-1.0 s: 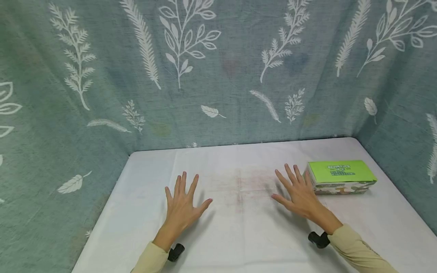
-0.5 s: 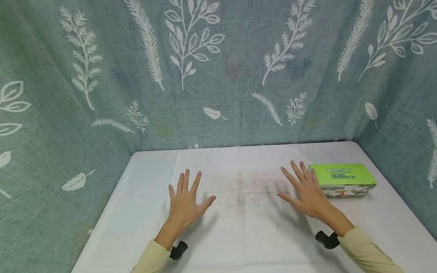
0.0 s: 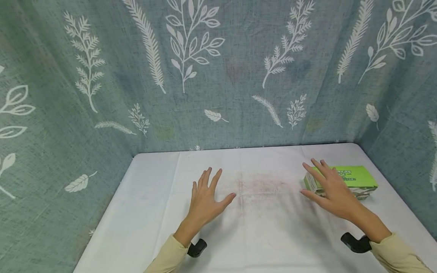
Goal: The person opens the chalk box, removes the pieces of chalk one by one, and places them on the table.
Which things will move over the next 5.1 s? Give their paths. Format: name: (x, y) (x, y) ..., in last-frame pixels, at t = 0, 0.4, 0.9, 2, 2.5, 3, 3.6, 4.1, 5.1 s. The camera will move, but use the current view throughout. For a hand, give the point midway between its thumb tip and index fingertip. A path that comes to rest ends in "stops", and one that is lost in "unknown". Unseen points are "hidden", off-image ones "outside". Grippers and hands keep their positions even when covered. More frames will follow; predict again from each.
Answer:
green cardboard chalk box: (343, 182) (343, 182) (343, 182) (341, 183) (337, 185) (337, 186) (335, 187) stops
left hand: (220, 181) (240, 178) (268, 178) (312, 175) (308, 185) (308, 191) (308, 188) (307, 185) (306, 179)
right hand: (294, 177) (312, 175) (331, 174) (348, 177) (344, 180) stops

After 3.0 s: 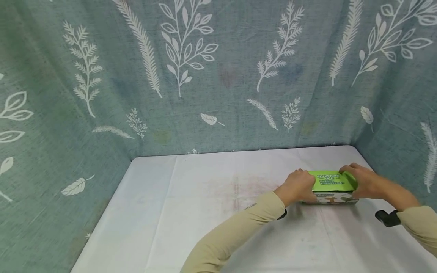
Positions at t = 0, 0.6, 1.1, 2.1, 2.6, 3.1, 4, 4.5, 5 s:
left hand: (302, 193) (302, 190) (301, 187) (300, 181) (300, 184) (301, 181) (301, 174) (292, 179) (294, 184)
right hand: (335, 184) (336, 184) (336, 184) (337, 182) (336, 179) (341, 172) (333, 172) (344, 175) (329, 178)

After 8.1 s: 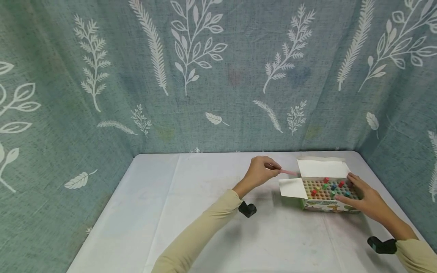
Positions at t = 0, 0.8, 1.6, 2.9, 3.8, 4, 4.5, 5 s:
pink chalk stick: (288, 172) (257, 172) (238, 173) (226, 178) stops
left hand: (273, 170) (242, 171) (223, 172) (212, 175) (221, 170) (226, 169) (242, 167) (257, 168)

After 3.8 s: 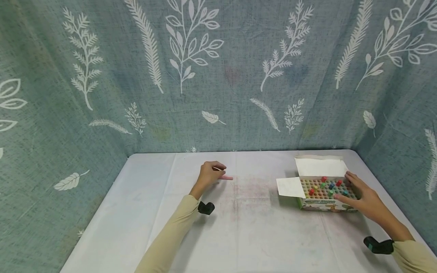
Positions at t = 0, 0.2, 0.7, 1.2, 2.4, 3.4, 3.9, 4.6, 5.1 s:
left hand: (217, 169) (222, 168) (239, 167) (255, 167) (290, 179) (306, 188) (305, 190) (304, 195) (304, 194)

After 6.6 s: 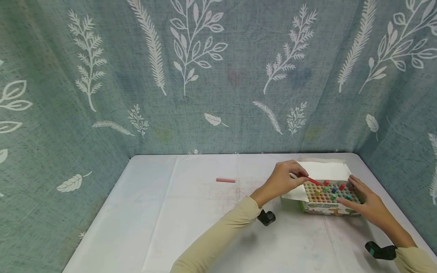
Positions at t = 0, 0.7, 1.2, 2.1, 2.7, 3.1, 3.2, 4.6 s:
red chalk stick: (311, 180) (298, 177) (276, 173) (254, 179) (243, 179) (236, 179) (234, 180) (226, 187)
left hand: (299, 178) (280, 178) (258, 176) (236, 176) (224, 177) (218, 178) (217, 178) (211, 184)

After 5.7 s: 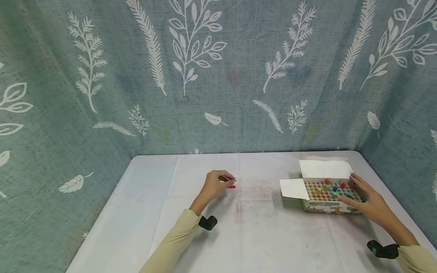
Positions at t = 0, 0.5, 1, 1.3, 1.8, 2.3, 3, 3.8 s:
left hand: (226, 180) (245, 176) (263, 173) (272, 175) (284, 179) (298, 183) (314, 187) (314, 192)

